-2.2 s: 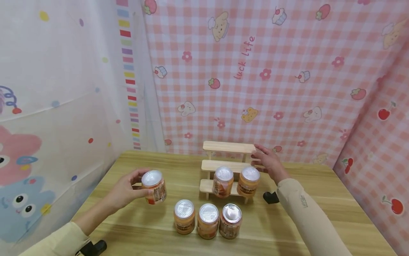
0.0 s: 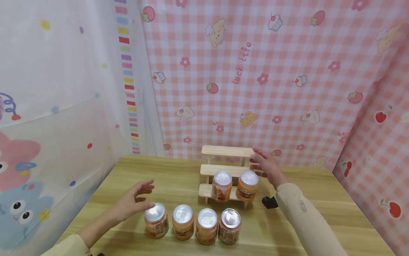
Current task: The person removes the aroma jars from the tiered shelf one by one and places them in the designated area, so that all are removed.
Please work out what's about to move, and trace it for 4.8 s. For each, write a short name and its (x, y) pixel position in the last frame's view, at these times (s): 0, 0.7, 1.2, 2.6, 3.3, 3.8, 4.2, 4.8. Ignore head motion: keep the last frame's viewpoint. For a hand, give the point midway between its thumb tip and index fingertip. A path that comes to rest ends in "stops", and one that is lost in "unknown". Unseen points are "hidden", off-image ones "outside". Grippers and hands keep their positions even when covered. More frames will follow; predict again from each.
orange aroma jar with silver lid: (247, 186) (247, 186) (247, 186) (247, 186) (247, 186) (247, 186) (249, 187) (256, 192)
left hand: (156, 188) (194, 132) (206, 142) (207, 146) stops
right hand: (250, 150) (250, 150) (250, 150) (258, 168) (248, 179) (246, 179) (247, 180) (254, 186)

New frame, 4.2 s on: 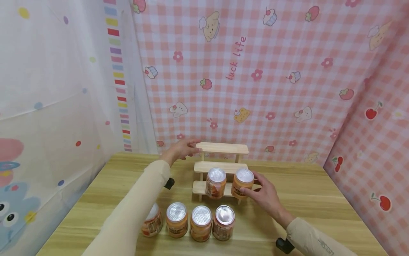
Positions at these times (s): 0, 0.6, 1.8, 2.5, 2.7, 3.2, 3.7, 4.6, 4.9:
orange aroma jar with silver lid: (243, 183) (250, 189) (249, 222) (249, 225) stops
right hand: (241, 177) (248, 182) (248, 214) (247, 213) (248, 204) (238, 180) (224, 174) (216, 178) (222, 176)

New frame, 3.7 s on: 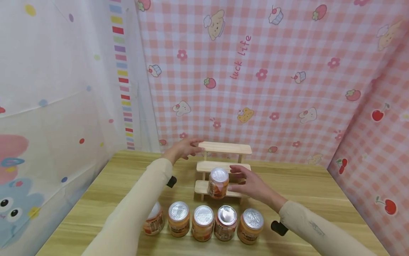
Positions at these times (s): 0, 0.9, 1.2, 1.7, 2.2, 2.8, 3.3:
orange aroma jar with silver lid: (219, 183) (220, 184) (225, 182) (248, 181) (268, 190) (278, 208) (278, 221)
right hand: (227, 175) (218, 178) (225, 176) (247, 174) (266, 183) (277, 200) (277, 213)

